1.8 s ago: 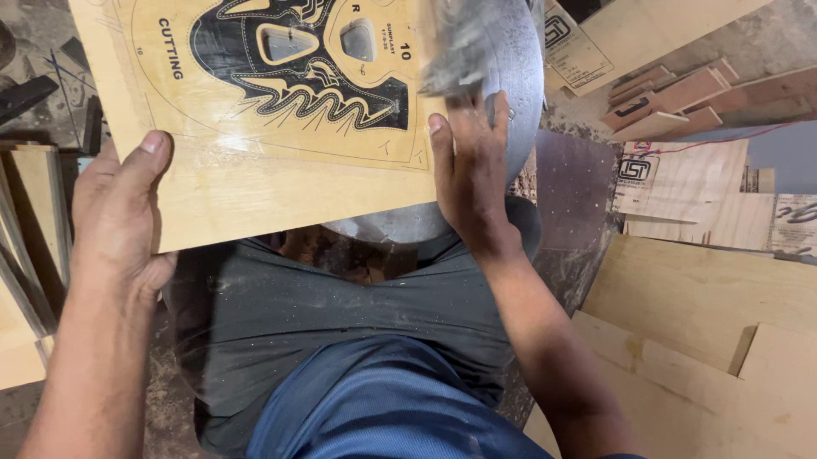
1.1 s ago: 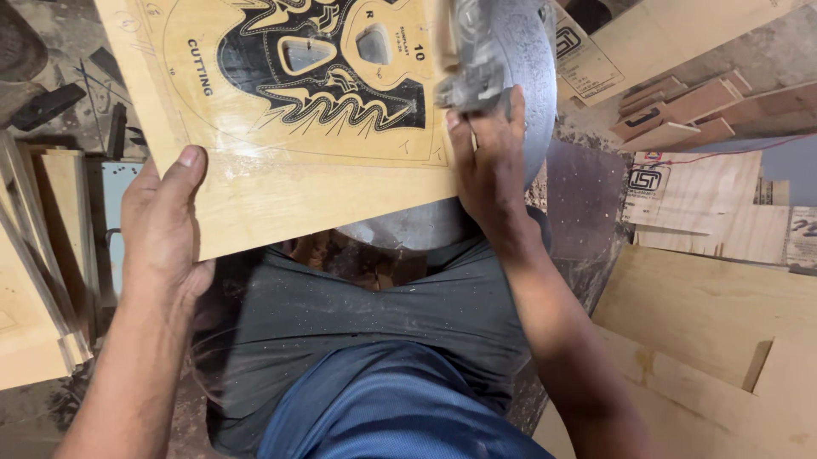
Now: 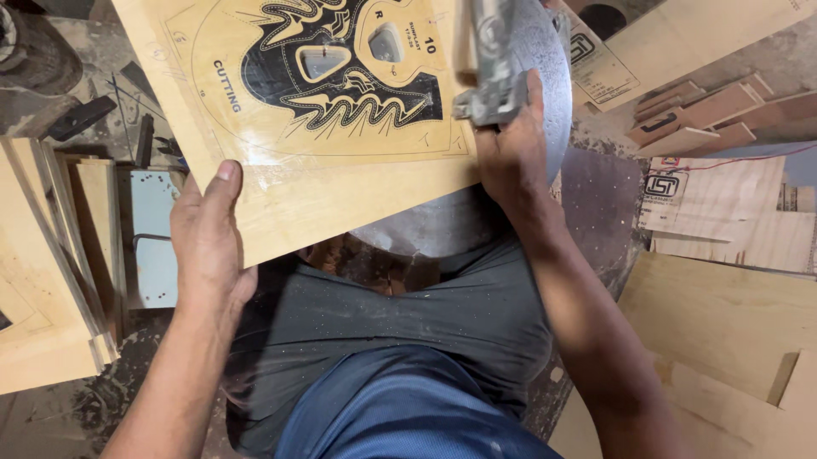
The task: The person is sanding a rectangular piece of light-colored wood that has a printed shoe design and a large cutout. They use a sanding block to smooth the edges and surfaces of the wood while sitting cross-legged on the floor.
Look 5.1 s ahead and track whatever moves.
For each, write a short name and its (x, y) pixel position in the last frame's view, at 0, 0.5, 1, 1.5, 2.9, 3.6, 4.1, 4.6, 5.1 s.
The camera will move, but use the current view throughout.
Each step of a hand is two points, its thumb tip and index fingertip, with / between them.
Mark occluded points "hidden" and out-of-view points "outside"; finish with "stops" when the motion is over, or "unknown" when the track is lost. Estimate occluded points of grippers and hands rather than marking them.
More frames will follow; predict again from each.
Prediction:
light plywood board with printed black shoe design: (319, 65) (312, 62) (305, 59) (305, 56) (324, 185) (345, 196) stops
left hand: (229, 167)/(239, 144) (232, 170)/(241, 146) (229, 168)/(239, 144) (233, 170)/(241, 145) (194, 239)/(200, 231) (238, 282)/(249, 257) (236, 279)/(247, 255) (241, 282)/(254, 259) (243, 280)/(255, 257)
right hand: (477, 109)/(468, 84) (481, 90)/(476, 83) (473, 89)/(476, 54) (486, 83)/(483, 73) (479, 48)/(489, 34) (480, 104)/(481, 70) (478, 101)/(479, 79) (470, 97)/(461, 72) (480, 100)/(480, 50)

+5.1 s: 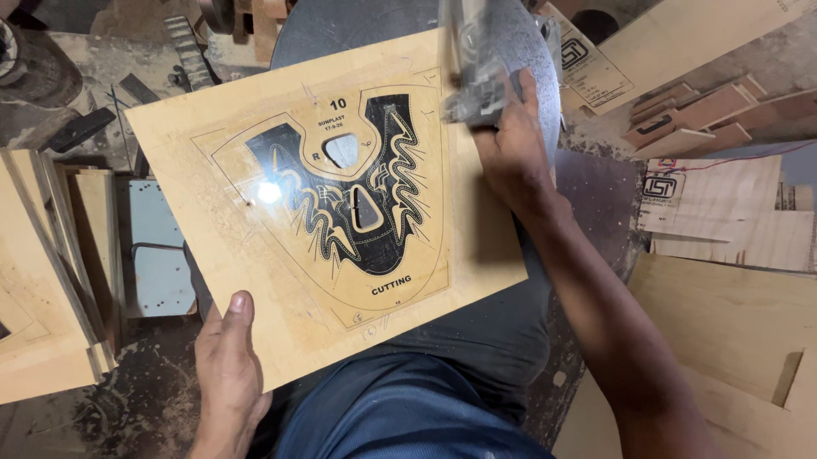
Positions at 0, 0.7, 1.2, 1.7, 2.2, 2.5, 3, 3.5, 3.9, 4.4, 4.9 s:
light plywood board with printed black shoe design: (342, 208) (343, 200) (344, 196) (345, 193) (347, 190) (347, 184) (345, 181) (348, 175) (347, 169) (340, 159) (336, 153)
left hand: (239, 297)/(251, 273) (241, 292)/(252, 266) (240, 289)/(253, 266) (243, 285)/(257, 260) (244, 279)/(258, 255) (244, 276)/(258, 251) (243, 272)/(260, 247) (242, 268)/(258, 244) (241, 264)/(258, 238) (254, 257)/(258, 233) (248, 251)/(253, 226)
right hand: (477, 117)/(477, 68) (472, 104)/(484, 75) (471, 100)/(479, 53) (470, 105)/(510, 41) (474, 86)/(478, 76) (489, 88)/(514, 36) (474, 83)/(481, 33) (474, 87)/(489, 38) (477, 82)/(488, 43) (496, 180)/(500, 151) (498, 169)/(499, 132)

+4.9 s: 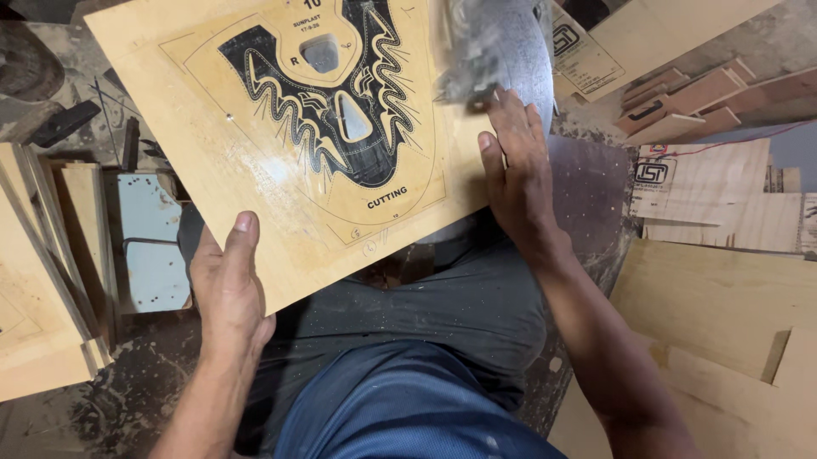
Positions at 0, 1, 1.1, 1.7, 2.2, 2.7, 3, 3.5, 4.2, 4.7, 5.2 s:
light plywood board with printed black shoe design: (329, 119) (328, 109) (327, 106) (327, 103) (326, 99) (323, 94) stops
left hand: (243, 216)/(247, 195) (244, 210)/(247, 189) (243, 209)/(247, 188) (248, 205)/(251, 185) (251, 206)/(252, 182) (256, 205)/(256, 183) (259, 205)/(257, 180) (271, 210)/(266, 187) (271, 214)/(265, 191) (300, 228)/(272, 205) (157, 77)/(112, 87)
right hand: (491, 134)/(490, 98) (494, 123)/(495, 97) (493, 120)/(498, 85) (496, 119)/(489, 111) (495, 104)/(487, 82) (507, 107)/(498, 65) (505, 99)/(490, 67) (498, 76)/(481, 76) (497, 65)/(511, 14) (501, 49)/(516, 14) (480, 88)/(506, 53)

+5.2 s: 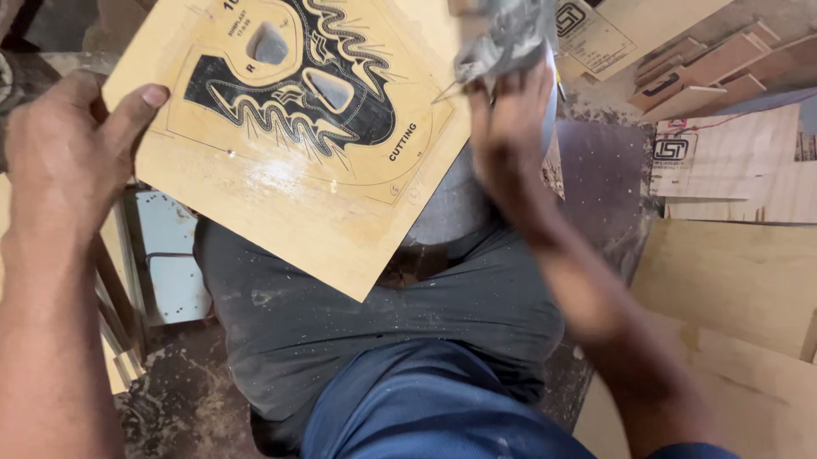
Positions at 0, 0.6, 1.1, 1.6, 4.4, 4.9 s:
light plywood board with printed black shoe design: (314, 97) (307, 94) (308, 99) (306, 103) (295, 127) (304, 129)
left hand: (155, 96)/(114, 109) (140, 98)/(119, 118) (155, 130)/(120, 160) (163, 154)/(135, 183) (404, 34)/outside (397, 35)/outside
right hand: (476, 77)/(502, 38) (458, 91)/(475, 58) (455, 72)/(480, 33) (448, 61)/(460, 47) (467, 182)/(468, 148) (475, 173)/(473, 140)

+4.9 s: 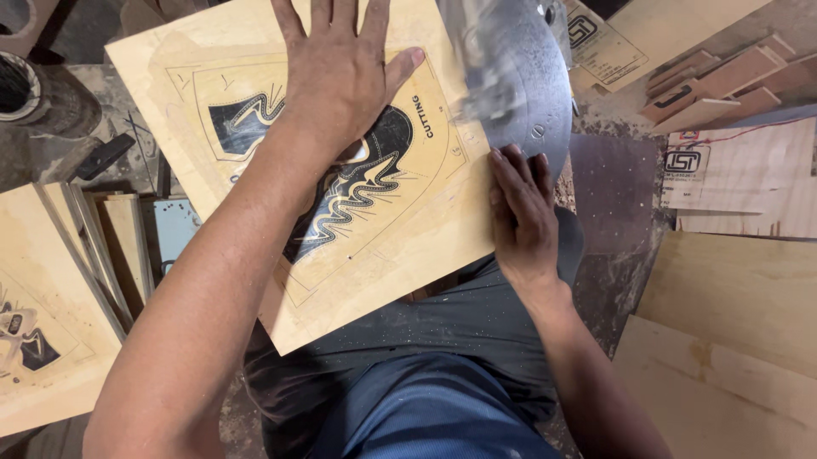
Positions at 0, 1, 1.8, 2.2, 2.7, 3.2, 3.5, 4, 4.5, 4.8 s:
light plywood board with printed black shoe design: (327, 147) (336, 161) (347, 161) (354, 163) (357, 161) (356, 161) (352, 157) (347, 155) stops
left hand: (419, 53)/outside (404, 45)/outside (389, 37)/outside (387, 34)/outside (382, 33)/outside (383, 53)/outside (386, 316)/(385, 215) (381, 325)/(390, 231) (386, 324)/(390, 231) (390, 323)/(391, 230)
right hand: (497, 188)/(495, 155) (519, 158)/(512, 138) (534, 125)/(528, 114) (542, 111)/(530, 99) (548, 92)/(538, 73) (529, 98)/(528, 82) (486, 130)/(496, 98) (482, 116)/(486, 100) (478, 115)/(483, 95) (476, 110)/(485, 104)

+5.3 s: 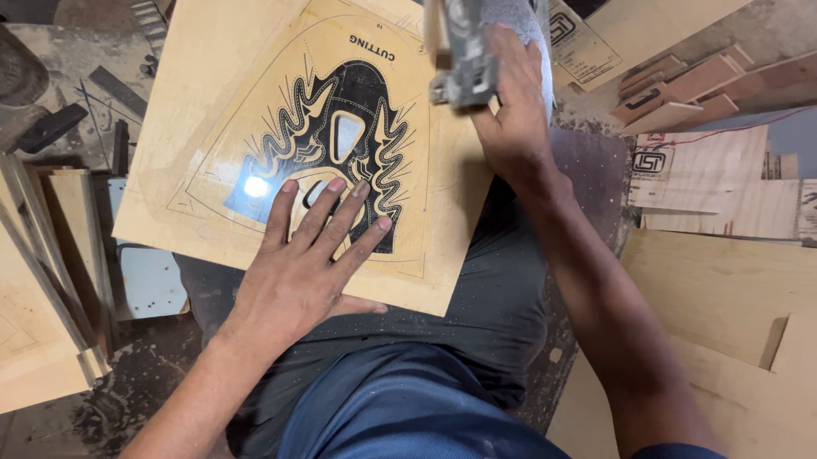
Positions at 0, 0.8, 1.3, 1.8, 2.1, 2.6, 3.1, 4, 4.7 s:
light plywood board with printed black shoe design: (327, 136) (320, 132) (317, 126) (315, 127) (318, 122) (319, 120) (314, 112) (311, 104) (307, 100)
left hand: (383, 311)/(384, 217) (386, 310)/(388, 214) (389, 305)/(393, 210) (394, 302)/(396, 208) (396, 299)/(398, 204) (400, 292)/(400, 198) (399, 287)/(400, 192) (401, 281)/(402, 186) (398, 277)/(399, 182)
right hand: (465, 88)/(475, 36) (451, 79)/(454, 60) (452, 75)/(459, 51) (456, 74)/(463, 51) (505, 42)/(483, 27) (471, 54)/(475, 6) (422, 66)/(447, 15) (429, 63)/outside (456, 41)/(470, 8)

